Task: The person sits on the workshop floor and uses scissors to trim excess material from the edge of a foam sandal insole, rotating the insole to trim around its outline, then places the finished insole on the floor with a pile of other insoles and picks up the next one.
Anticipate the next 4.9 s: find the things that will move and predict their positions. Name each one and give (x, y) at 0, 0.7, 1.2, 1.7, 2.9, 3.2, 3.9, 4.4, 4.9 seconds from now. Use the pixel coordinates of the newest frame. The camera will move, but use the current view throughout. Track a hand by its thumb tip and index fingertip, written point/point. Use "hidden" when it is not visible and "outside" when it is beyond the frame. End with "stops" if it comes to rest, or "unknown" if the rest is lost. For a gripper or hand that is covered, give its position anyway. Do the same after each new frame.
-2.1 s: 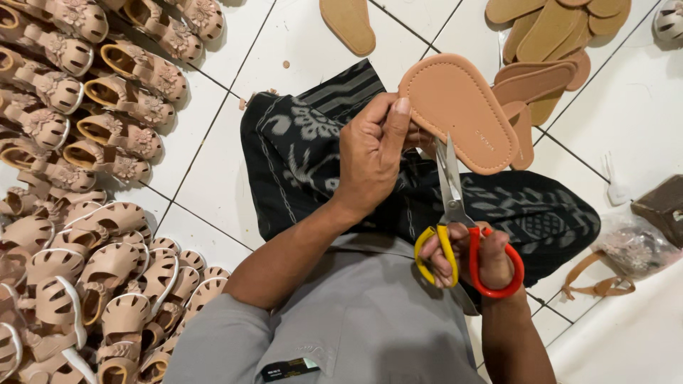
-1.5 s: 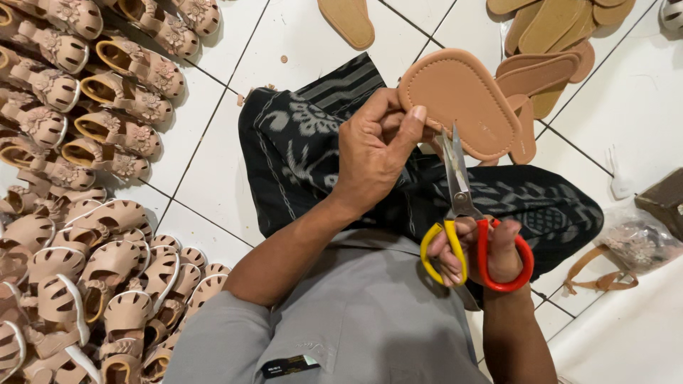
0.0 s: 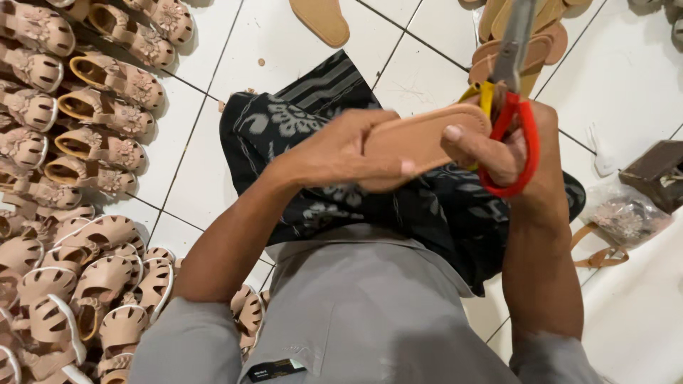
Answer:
scissors with red and yellow handles: (505, 85) (451, 216) (444, 213) (441, 206) (490, 136) (472, 130) (549, 86) (537, 102) (510, 105)
pink stitched insole with tan underside: (425, 141) (402, 107) (403, 111) (399, 112) (408, 126) (413, 136) (428, 119) (421, 109) (410, 137)
left hand: (402, 172)/(398, 151) (403, 131)/(410, 120) (405, 135)/(412, 125) (403, 137)/(409, 126) (382, 111)/(392, 132) (384, 119)/(395, 140) (358, 106)/(391, 109) (394, 137)/(401, 134) (385, 137)/(392, 154)
right hand: (454, 130)/(460, 123) (517, 245)/(430, 256) (507, 241)/(423, 253) (503, 227)/(421, 245) (443, 161)/(445, 133) (427, 163)/(427, 156) (491, 117)/(490, 110) (474, 131)/(490, 103) (466, 110)/(486, 108)

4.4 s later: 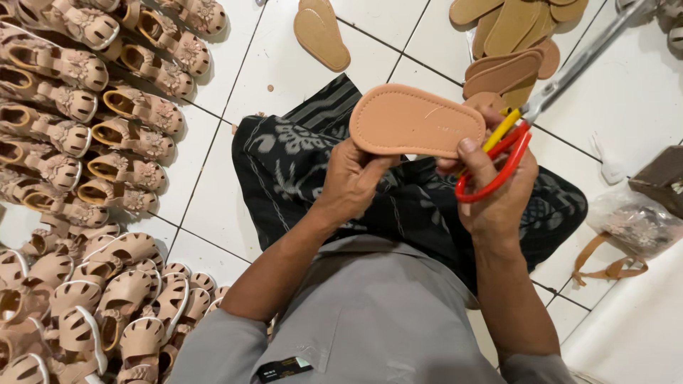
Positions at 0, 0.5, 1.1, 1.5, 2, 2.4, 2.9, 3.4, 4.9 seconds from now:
scissors with red and yellow handles: (528, 113) (503, 117) (504, 133) (517, 144) (472, 155) (452, 210) (453, 200) (451, 195) (540, 119)
pink stitched insole with tan underside: (417, 124) (408, 151) (414, 146) (418, 141) (412, 153) (404, 136) (403, 139) (406, 137) (472, 82)
small tan-backed insole: hidden hidden (393, 187) (380, 195) (374, 188) (373, 181) (370, 186) (371, 180) (404, 144)
left hand: (393, 151)/(400, 148) (384, 152)/(393, 167) (393, 162)/(399, 150) (404, 162)/(409, 161) (399, 149)/(402, 155) (401, 135)/(398, 140) (395, 137)/(394, 145) (385, 125)/(387, 140) (401, 158)/(404, 139)
right hand: (469, 143)/(484, 116) (461, 123)/(481, 120) (454, 161)/(463, 155) (463, 166)/(475, 159) (453, 172)/(442, 171) (479, 232)/(437, 238) (478, 210)/(440, 227) (466, 212)/(430, 214) (494, 144)/(486, 146)

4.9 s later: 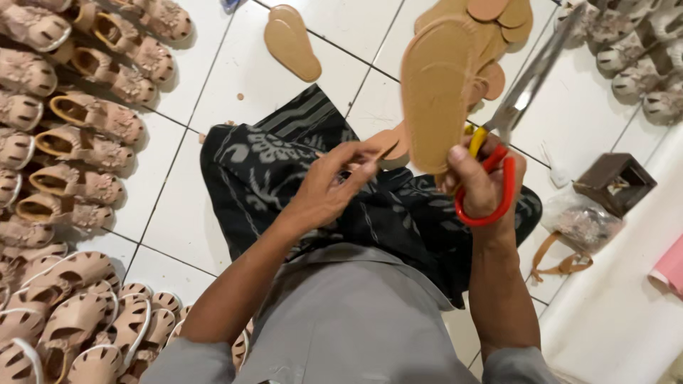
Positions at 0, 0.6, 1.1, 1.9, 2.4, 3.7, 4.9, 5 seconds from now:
scissors with red and yellow handles: (498, 128) (473, 114) (433, 175) (455, 146) (439, 160) (502, 136) (427, 209) (425, 208)
pink stitched insole with tan underside: (438, 94) (392, 139) (368, 129) (294, 52) stops
pink stitched insole with tan underside: hidden hidden hidden (374, 148) (372, 151) (415, 122) (423, 108) (424, 109)
small tan-backed insole: (376, 153) (335, 129) (335, 129) (335, 129) (341, 132) (380, 156) hidden hidden
left hand: (373, 165)/(376, 148) (383, 153)/(381, 140) (361, 141)/(363, 131) (313, 62)/(296, 40) (360, 147)/(355, 139) (372, 106)/(396, 104) (357, 113)/(388, 107) (359, 113)/(387, 105)
right hand: (460, 151)/(452, 153) (442, 114)/(444, 117) (418, 199)/(420, 171) (432, 151)/(429, 156) (417, 168)/(416, 171) (466, 156)/(480, 141) (477, 228)/(397, 248) (475, 225)/(398, 248)

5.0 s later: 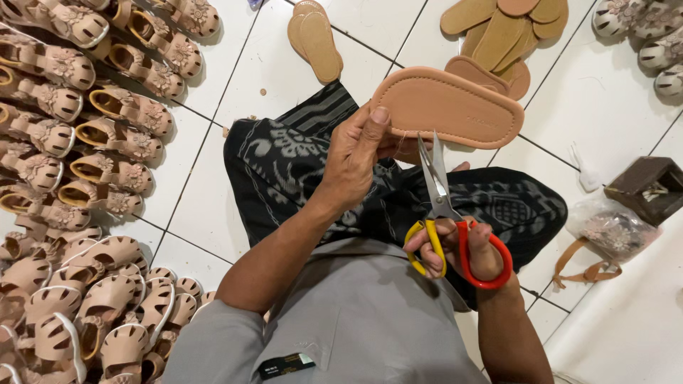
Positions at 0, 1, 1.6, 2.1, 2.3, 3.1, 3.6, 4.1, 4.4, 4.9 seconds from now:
scissors with red and yellow handles: (443, 208) (442, 206) (488, 187) (450, 155) (429, 205) (446, 205) (445, 207) (449, 223) (448, 215) (448, 217)
pink stitched insole with tan underside: (446, 108) (454, 104) (451, 105) (457, 104) (453, 100) (460, 120) (459, 121) (454, 123) (457, 129) (460, 133)
small tan-backed insole: hidden hidden (407, 159) (410, 160) (414, 158) (404, 162) (402, 163) (398, 169) (399, 174) (402, 177)
left hand: (379, 111)/(408, 103) (378, 115)/(411, 114) (382, 114)/(413, 102) (387, 123)/(418, 120) (385, 115)/(418, 113) (389, 114)/(417, 125) (388, 115)/(417, 123) (385, 112)/(418, 113) (392, 116)/(420, 120) (393, 117)/(422, 119)
right hand: (494, 228)/(413, 247) (492, 226)/(412, 245) (446, 200)/(449, 189) (415, 156)/(422, 158) (403, 205)/(414, 192) (499, 218)/(433, 248) (499, 218)/(441, 247) (490, 243)/(433, 253) stops

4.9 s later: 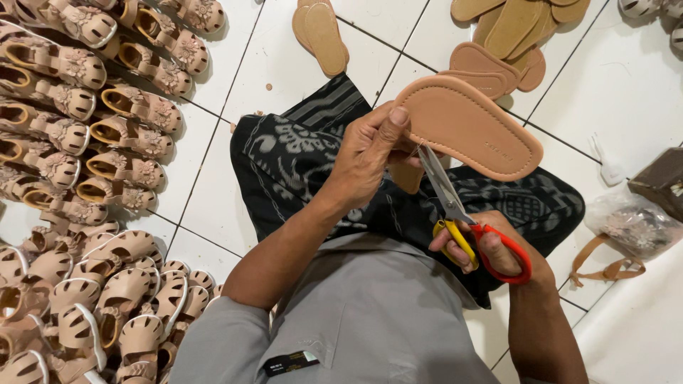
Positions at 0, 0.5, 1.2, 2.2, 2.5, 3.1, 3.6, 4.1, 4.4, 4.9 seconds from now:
scissors with red and yellow handles: (457, 213) (456, 210) (560, 150) (451, 205) (462, 207) (453, 202) (556, 143) (478, 170) (479, 223) (472, 204)
pink stitched insole with tan underside: (467, 127) (464, 124) (456, 135) (458, 112) (462, 110) (461, 112) (455, 133) (430, 155) (426, 136) (418, 139)
small tan-backed insole: (406, 174) (404, 172) hidden (408, 161) (403, 164) (402, 167) (400, 164) (371, 195) (354, 214) (358, 217)
left hand: (397, 112)/(428, 112) (397, 110)/(426, 119) (416, 159)/(428, 157) (394, 118)/(421, 131) (396, 116)/(424, 124) (400, 120)/(427, 132) (416, 146)/(429, 143) (430, 170)/(436, 163) (428, 142)/(428, 142) (424, 142)/(418, 141)
right hand: (500, 236)/(440, 247) (499, 228)/(439, 252) (511, 164)/(484, 163) (513, 217)/(429, 257) (524, 212)/(446, 263) (509, 211)/(446, 251) (501, 166)/(488, 164) (464, 185)/(444, 189) (497, 249)/(452, 238) (489, 218)/(449, 228)

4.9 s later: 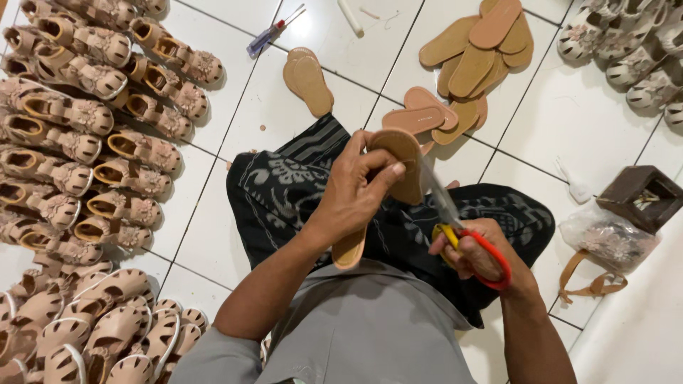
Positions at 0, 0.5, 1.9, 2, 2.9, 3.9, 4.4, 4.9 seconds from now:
scissors with red and yellow handles: (455, 224) (466, 214) (452, 235) (454, 233) (457, 179) (482, 185) (474, 190) (473, 176)
pink stitched insole with tan underside: (398, 165) (395, 160) (387, 150) (387, 151) (384, 148) (369, 145) (303, 69) (303, 69)
small tan-backed insole: (349, 243) (343, 239) (348, 229) (348, 229) (348, 229) (348, 229) (376, 176) (392, 142)
left hand: (402, 167)/(398, 167) (393, 161)/(391, 173) (382, 173)/(391, 163) (381, 174)/(390, 162) (346, 155)/(341, 144) (383, 142)/(391, 130) (383, 200)/(359, 178) (373, 147)/(378, 146)
right hand: (470, 235)/(436, 249) (467, 219)/(445, 236) (508, 248)/(461, 265) (508, 247)/(461, 259) (432, 190)/(430, 192) (457, 194)/(457, 196) (449, 199)/(447, 200) (448, 185)/(447, 179)

